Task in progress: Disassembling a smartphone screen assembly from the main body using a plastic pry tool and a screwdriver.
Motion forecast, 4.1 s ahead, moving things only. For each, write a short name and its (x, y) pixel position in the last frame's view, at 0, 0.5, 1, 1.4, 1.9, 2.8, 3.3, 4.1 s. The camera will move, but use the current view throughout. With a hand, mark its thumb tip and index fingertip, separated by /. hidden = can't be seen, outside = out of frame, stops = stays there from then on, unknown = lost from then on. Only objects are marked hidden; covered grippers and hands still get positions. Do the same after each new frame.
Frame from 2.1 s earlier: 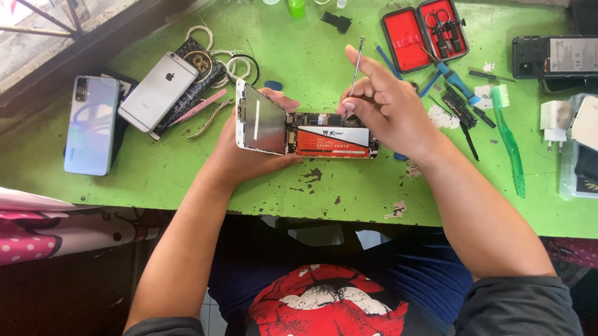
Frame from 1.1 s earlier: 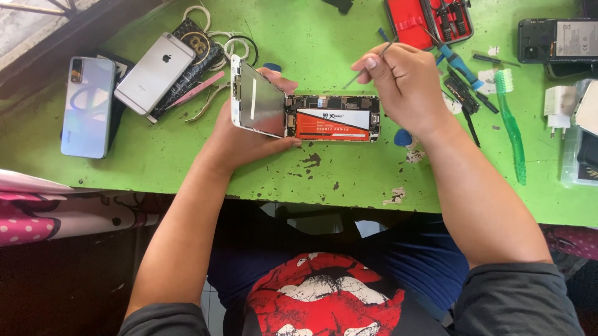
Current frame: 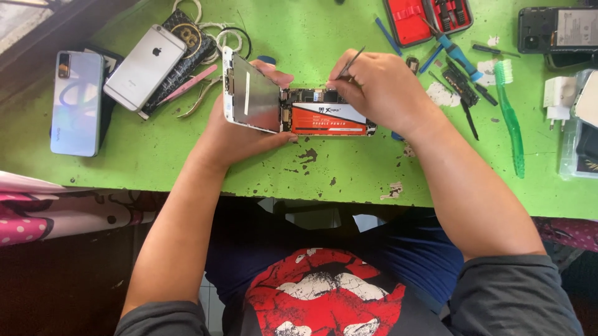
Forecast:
thin silver metal pry tool: (349, 65) (360, 66) (348, 60) (345, 66) (354, 65) (353, 79) (331, 62) (329, 60)
left hand: (296, 136)/(286, 82) (297, 135)/(284, 81) (296, 135)/(284, 80) (297, 137)/(266, 64) (306, 135)/(283, 79) (303, 137)/(274, 78) (308, 138)/(277, 73) (305, 139)/(278, 88)
right hand: (329, 82)/(332, 82) (331, 82)/(340, 81) (326, 80)/(337, 82) (334, 91)/(342, 86) (338, 84)/(342, 84) (342, 83)/(342, 87) (312, 77)/(317, 74) (314, 80)/(316, 76)

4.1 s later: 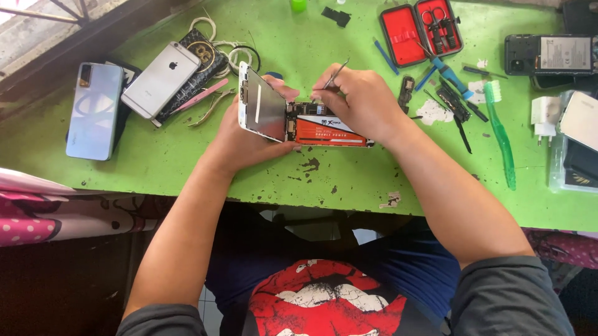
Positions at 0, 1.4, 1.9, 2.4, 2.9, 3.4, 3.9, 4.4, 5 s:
thin silver metal pry tool: (333, 77) (334, 82) (309, 120) (309, 120) (322, 118) (324, 114) (347, 95) (361, 90) (343, 116)
left hand: (309, 148)/(286, 101) (300, 147)/(292, 95) (292, 144)/(277, 82) (300, 147)/(281, 85) (297, 146)/(279, 86) (293, 144)/(283, 94) (298, 147)/(288, 102) (300, 146)/(282, 87) (298, 147)/(280, 89)
right hand: (318, 95)/(320, 91) (309, 95)/(311, 98) (307, 106)/(309, 111) (305, 112)/(312, 116) (313, 113)/(314, 112) (313, 109)/(315, 109) (326, 102)/(323, 97) (339, 103)/(344, 104) (337, 114)/(341, 117)

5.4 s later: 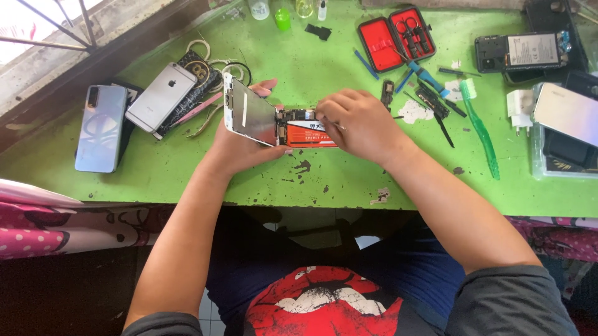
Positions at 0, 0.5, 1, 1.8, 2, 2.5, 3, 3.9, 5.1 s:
thin silver metal pry tool: (332, 121) (328, 113) (367, 92) (353, 98) (353, 102) (338, 109) (328, 126) (327, 129) (392, 67)
right hand: (322, 119)/(323, 119) (324, 116)/(319, 111) (351, 103)/(349, 101) (340, 107)/(339, 104) (334, 110)/(331, 105) (322, 111)/(328, 110) (323, 115)/(325, 122) (318, 117)/(329, 123) (380, 68)/(378, 76)

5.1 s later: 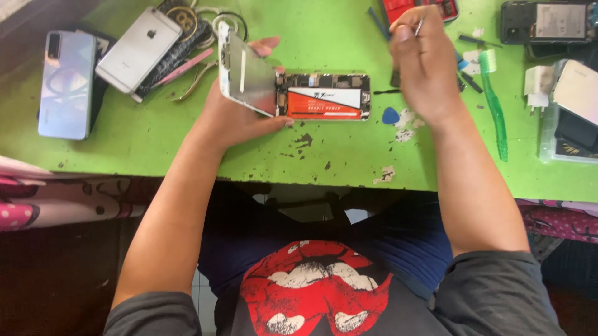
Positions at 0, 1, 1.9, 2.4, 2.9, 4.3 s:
thin silver metal pry tool: (418, 28) (366, 39) stops
thin black double-ended spudger: (389, 91) (401, 90) (341, 75) (348, 74) (345, 80) (344, 73)
right hand: (401, 28)/(397, 38) (406, 80)/(407, 85) (361, 90)/(331, 77) (341, 77)/(334, 65) (337, 79)/(341, 81) (345, 75)/(344, 72)

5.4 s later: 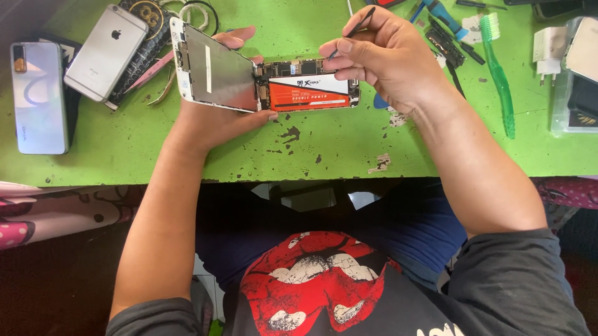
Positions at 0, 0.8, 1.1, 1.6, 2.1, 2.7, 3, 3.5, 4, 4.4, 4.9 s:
thin black double-ended spudger: (351, 34) (335, 65) (327, 72) (325, 77) (325, 58) (334, 65) (297, 85) (295, 86) (310, 77) (322, 70) (338, 60)
right hand: (338, 46)/(347, 35) (321, 63)/(325, 64) (315, 67)/(317, 76) (312, 67)/(316, 77) (316, 57)/(320, 59) (320, 55)/(309, 59) (314, 78)/(316, 83) (301, 87)/(326, 82) (374, 0)/outside outside (313, 57)/(318, 64)

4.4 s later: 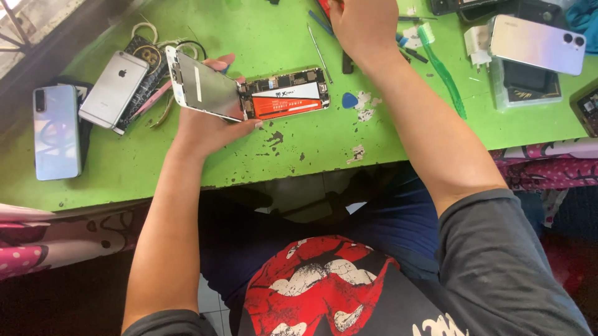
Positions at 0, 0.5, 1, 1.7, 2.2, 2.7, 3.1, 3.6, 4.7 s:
thin black double-ended spudger: (293, 77) (304, 67) (296, 62) (290, 66) (295, 72) stops
right hand: outside/(337, 5) (284, 69)/(289, 72) (280, 66)/(279, 63) (282, 70)/(285, 67) (283, 72)/(289, 74) (283, 72)/(288, 73) (285, 72)/(290, 73) (284, 71)/(288, 70) (283, 73)/(284, 72)

